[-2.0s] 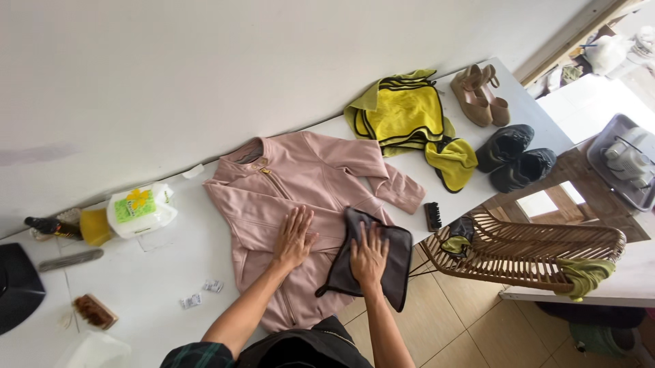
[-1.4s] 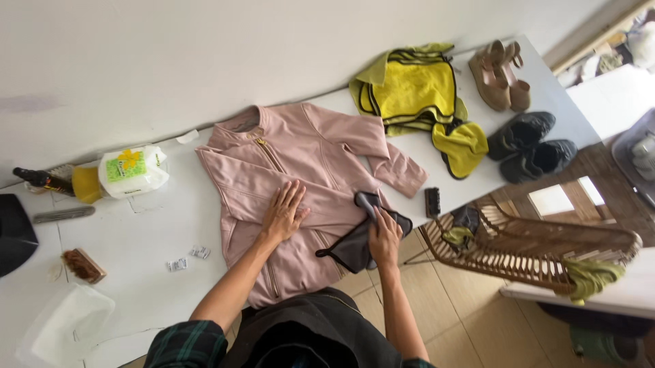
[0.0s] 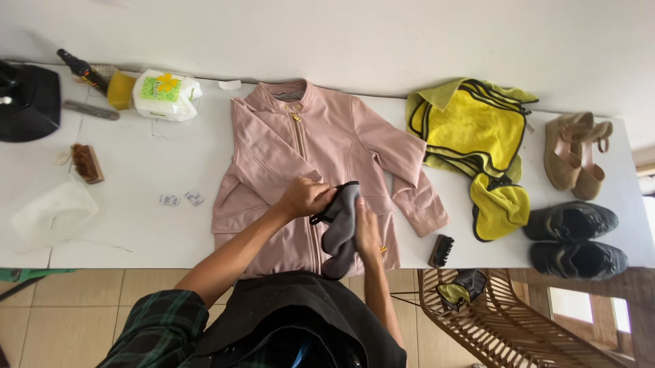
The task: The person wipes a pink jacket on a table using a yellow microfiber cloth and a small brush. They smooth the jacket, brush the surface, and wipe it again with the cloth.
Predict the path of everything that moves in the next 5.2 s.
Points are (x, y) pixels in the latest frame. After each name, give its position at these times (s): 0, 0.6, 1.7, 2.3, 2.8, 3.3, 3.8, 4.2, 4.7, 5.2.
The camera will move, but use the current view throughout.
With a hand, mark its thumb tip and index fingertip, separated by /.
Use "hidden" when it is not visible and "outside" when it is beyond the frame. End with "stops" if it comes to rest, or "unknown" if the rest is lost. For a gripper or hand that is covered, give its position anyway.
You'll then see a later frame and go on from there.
pink leather jacket: (307, 169) (302, 179) (294, 176) (301, 174) (299, 172) (308, 164) (314, 171) (316, 171) (296, 174) (296, 174)
grey and yellow microfiber cloth: (341, 227) (428, 188) stops
small black-bristled brush: (442, 250) (442, 250) (442, 250) (442, 250) (442, 250) (440, 247) (437, 243) (433, 231) (253, 184) (35, 213)
left hand: (339, 195)/(322, 202) (210, 160)/(213, 159) (195, 184)/(199, 176) (259, 104)/(214, 94) (276, 124)/(268, 99) (336, 205)/(340, 178) (358, 252)/(374, 221) (360, 253)/(376, 223) (233, 203)/(236, 189) (103, 223)/(109, 222)
right hand: (358, 202)/(344, 204) (417, 200)/(445, 182) (228, 191)/(243, 194) (285, 105)/(308, 76) (272, 120)/(279, 99) (418, 225)/(434, 217) (425, 241)/(439, 249) (430, 240)/(437, 242) (254, 172)/(253, 175) (16, 230)/(20, 209)

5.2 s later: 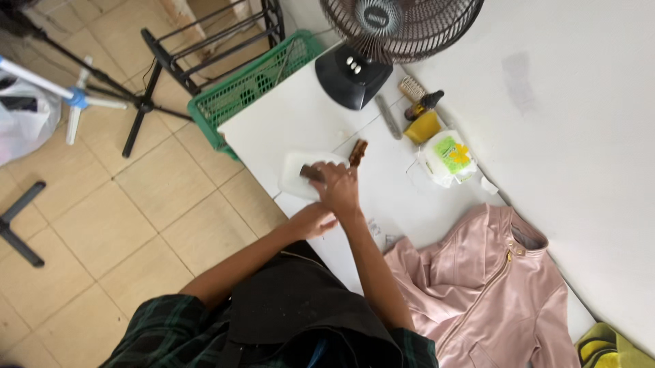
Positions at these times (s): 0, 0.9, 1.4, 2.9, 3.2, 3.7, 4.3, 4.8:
small black-bristled brush: (315, 174) (322, 167) (340, 165) (520, 224) (524, 223) (520, 226) (522, 215) (523, 232)
left hand: (346, 223)/(345, 222) (353, 234)/(361, 237) (363, 244)/(365, 243) (490, 239)/(493, 222) (487, 240)/(493, 223) (483, 241)/(489, 225) (489, 238)/(497, 221) (492, 241)/(505, 222)
right hand: (303, 182)/(313, 166) (311, 176)/(321, 164) (326, 172)/(347, 166) (499, 225)/(515, 221) (502, 221)/(516, 219) (498, 230)/(512, 227) (501, 213)/(516, 207) (502, 237)/(509, 224)

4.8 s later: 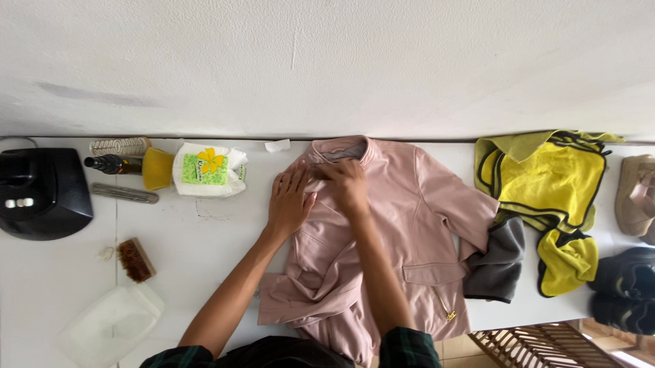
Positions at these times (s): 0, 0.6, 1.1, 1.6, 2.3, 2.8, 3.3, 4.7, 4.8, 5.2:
pink leather jacket: (368, 245) (367, 252) (368, 257) (368, 270) (375, 285) (371, 278) outside stops
small black-bristled brush: (323, 170) (342, 172) (312, 158) (305, 152) (308, 162) (302, 152) (394, 169) (83, 347) (80, 341) (57, 358)
left hand: (318, 196)/(312, 168) (319, 196)/(314, 166) (317, 197)/(311, 167) (318, 199)/(310, 175) (318, 201)/(310, 177) (317, 200)/(310, 176) (353, 211)/(358, 187) (166, 359)/(163, 345) (162, 364)/(164, 341) (174, 358)/(184, 342)
right hand: (324, 182)/(316, 168) (332, 187)/(331, 170) (299, 163)/(308, 145) (296, 162)/(301, 140) (299, 172)/(305, 153) (295, 162)/(299, 143) (394, 157)/(409, 161) (92, 356)/(73, 346) (89, 355)/(76, 340) outside/(49, 354)

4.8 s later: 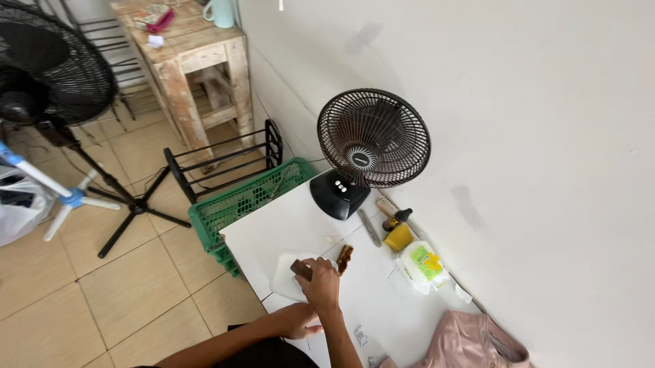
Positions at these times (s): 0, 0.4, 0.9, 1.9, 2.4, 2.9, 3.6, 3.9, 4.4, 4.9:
pink leather jacket: (476, 350) (476, 350) (476, 350) outside outside outside outside outside outside outside
small black-bristled brush: (304, 270) (312, 268) (398, 293) outside outside outside outside (537, 365) outside outside
left hand: (326, 335)/(329, 323) (331, 340)/(333, 337) (361, 367)/(361, 367) outside (520, 367)/outside (520, 367)/(518, 363) outside/(522, 364) outside (521, 360)/(527, 360) (521, 365)/(526, 366)
right hand: (297, 281)/(303, 267) (302, 273)/(312, 261) (405, 292)/(407, 294) outside outside outside (526, 360)/(538, 361) (528, 360)/(543, 358) outside outside

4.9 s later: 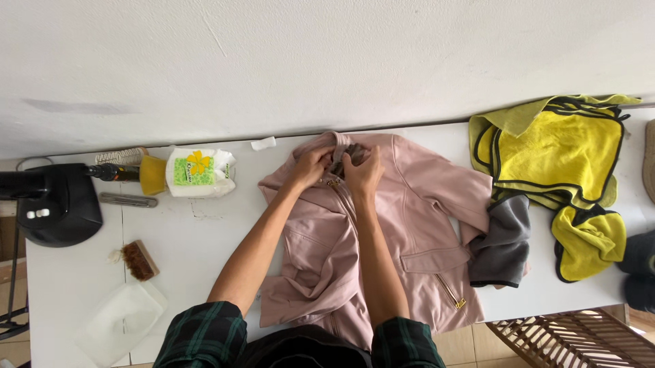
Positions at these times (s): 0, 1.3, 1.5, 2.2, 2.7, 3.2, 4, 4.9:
small black-bristled brush: (348, 157) (339, 149) (339, 150) (341, 173) (335, 171) (305, 176) (324, 171) (218, 287)
left hand: (334, 159)/(343, 150) (338, 169)/(342, 155) (336, 172)/(343, 155) (336, 149)/(340, 148) (331, 141)/(341, 148) (294, 195)/(276, 170) (291, 191)/(274, 174) (217, 322)/(210, 306)
right hand: (344, 155)/(364, 149) (334, 158)/(337, 140) (334, 159)/(340, 142) (331, 173)/(347, 170) (329, 172)/(352, 166) (287, 188)/(298, 166) (313, 189)/(304, 179) (197, 316)/(202, 287)

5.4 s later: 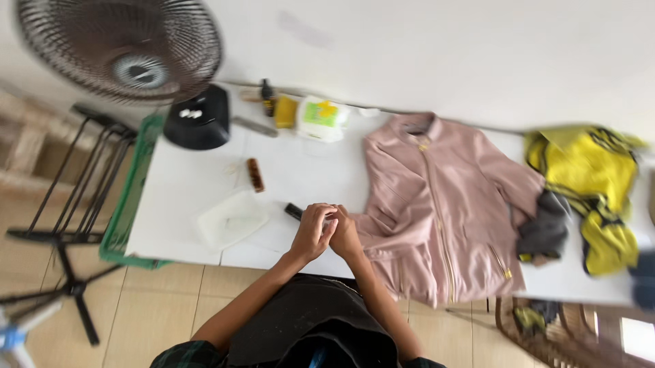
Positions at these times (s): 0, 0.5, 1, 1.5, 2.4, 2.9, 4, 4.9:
grey and yellow microfiber cloth: (543, 229) (543, 229) (554, 207) (420, 209) (468, 183) (408, 132) (401, 138) (420, 152)
left hand: (340, 223)/(341, 213) (451, 247)/(455, 236) (471, 241)/(474, 228) (450, 208)/(432, 204) (410, 168)/(411, 152) (392, 153)/(390, 131) (391, 153)/(389, 129) (409, 143)/(396, 122)
right hand: (325, 226)/(323, 212) (488, 230)/(498, 227) (557, 221)/(562, 226) (441, 225)/(450, 213) (482, 197)/(488, 191) (385, 118)/(407, 118) (396, 132)/(396, 123) (425, 137)/(428, 130)

